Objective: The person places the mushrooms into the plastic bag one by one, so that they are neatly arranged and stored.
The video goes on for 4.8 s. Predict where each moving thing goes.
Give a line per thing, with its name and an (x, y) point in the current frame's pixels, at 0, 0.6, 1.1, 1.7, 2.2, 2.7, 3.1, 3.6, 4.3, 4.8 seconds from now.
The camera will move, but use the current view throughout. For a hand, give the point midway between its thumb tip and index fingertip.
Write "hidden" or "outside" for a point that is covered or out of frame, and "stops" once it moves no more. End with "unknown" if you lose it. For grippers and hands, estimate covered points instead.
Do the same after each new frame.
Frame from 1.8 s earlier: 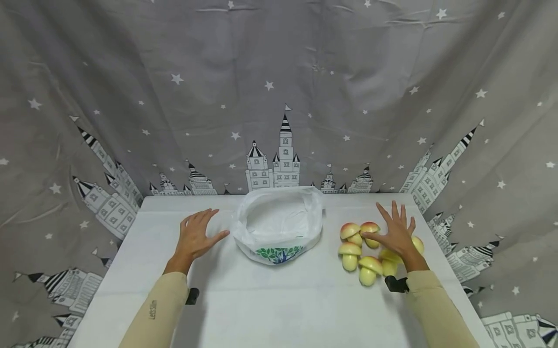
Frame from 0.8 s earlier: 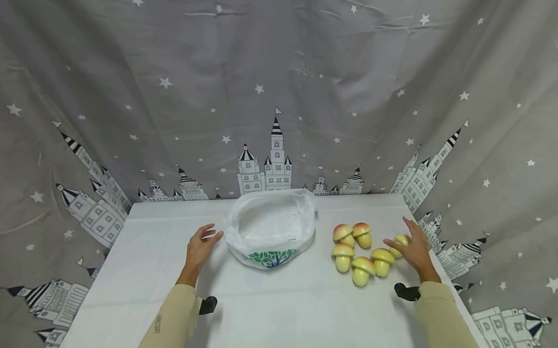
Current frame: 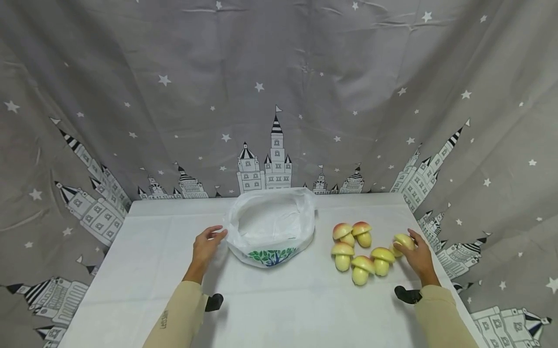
yellow toy mushroom with reddish cap: (402, 245) (400, 244) (400, 244) (403, 236) (397, 225) (375, 216) (352, 212) (333, 211) (309, 211) (295, 214)
right hand: (392, 236) (393, 239) (394, 240) (397, 231) (389, 220) (368, 210) (344, 208) (324, 206) (301, 207) (286, 209)

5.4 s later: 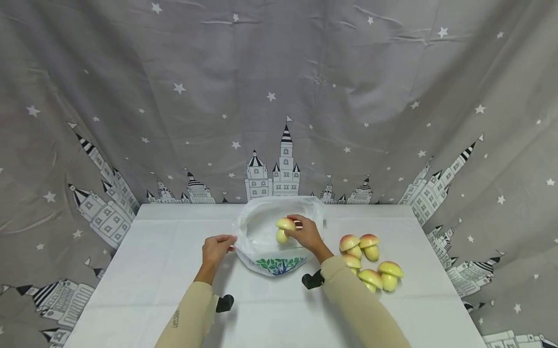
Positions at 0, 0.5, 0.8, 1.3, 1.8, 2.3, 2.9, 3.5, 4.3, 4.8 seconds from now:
yellow toy mushroom with reddish cap: (284, 228) (275, 233) (269, 238) (264, 241) (259, 243) stops
right hand: (276, 223) (265, 229) (259, 234) (254, 237) (249, 240) (247, 241) (259, 231) (288, 224) (325, 221) (343, 225)

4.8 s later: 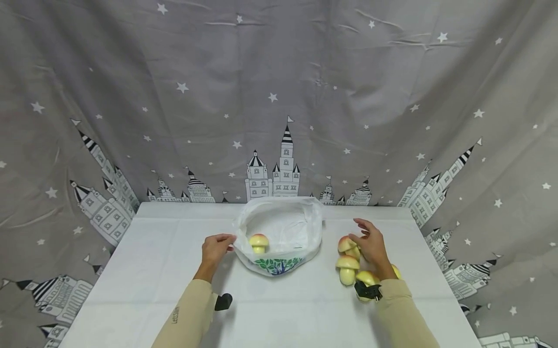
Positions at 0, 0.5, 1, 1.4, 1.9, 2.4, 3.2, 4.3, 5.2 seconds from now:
yellow toy mushroom with reddish cap: (368, 247) (368, 247) (369, 247) (368, 248) (369, 248) (371, 242) (363, 229) (332, 223) (304, 225)
right hand: (341, 226) (351, 231) (353, 237) (356, 242) (358, 241) (362, 234) (354, 223) (322, 216) (294, 219)

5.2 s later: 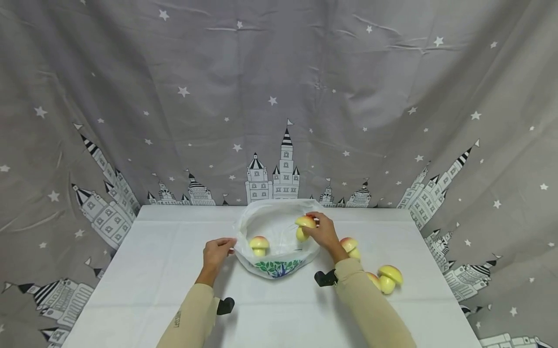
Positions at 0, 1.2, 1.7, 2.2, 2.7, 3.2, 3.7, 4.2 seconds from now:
yellow toy mushroom with reddish cap: (304, 227) (280, 241) (279, 243) (285, 243) stops
right hand: (294, 221) (270, 238) (268, 241) (273, 235) (298, 224) (320, 225) (332, 231) (334, 240)

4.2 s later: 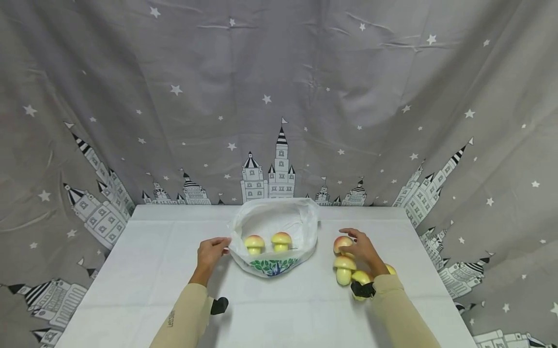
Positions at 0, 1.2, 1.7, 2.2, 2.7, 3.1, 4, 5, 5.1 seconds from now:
yellow toy mushroom with reddish cap: (344, 246) (345, 244) (343, 242) (339, 236) (329, 231) (321, 229) (301, 233) (296, 239) (296, 240)
right hand: (329, 239) (334, 239) (333, 236) (328, 230) (319, 226) (311, 224) (292, 228) (285, 235) (285, 236)

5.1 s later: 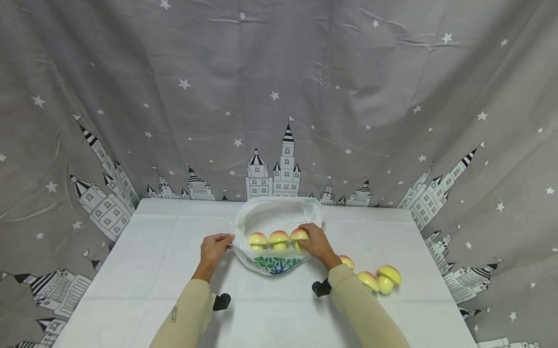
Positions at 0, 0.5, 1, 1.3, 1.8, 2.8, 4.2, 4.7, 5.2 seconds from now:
yellow toy mushroom with reddish cap: (346, 264) (346, 264) (346, 264) (346, 264) (346, 264) (347, 272) (346, 262) (343, 249) (331, 239)
right hand: (289, 234) (291, 232) (307, 230) (316, 233) (324, 240) (328, 260) (332, 252) (330, 239) (320, 232)

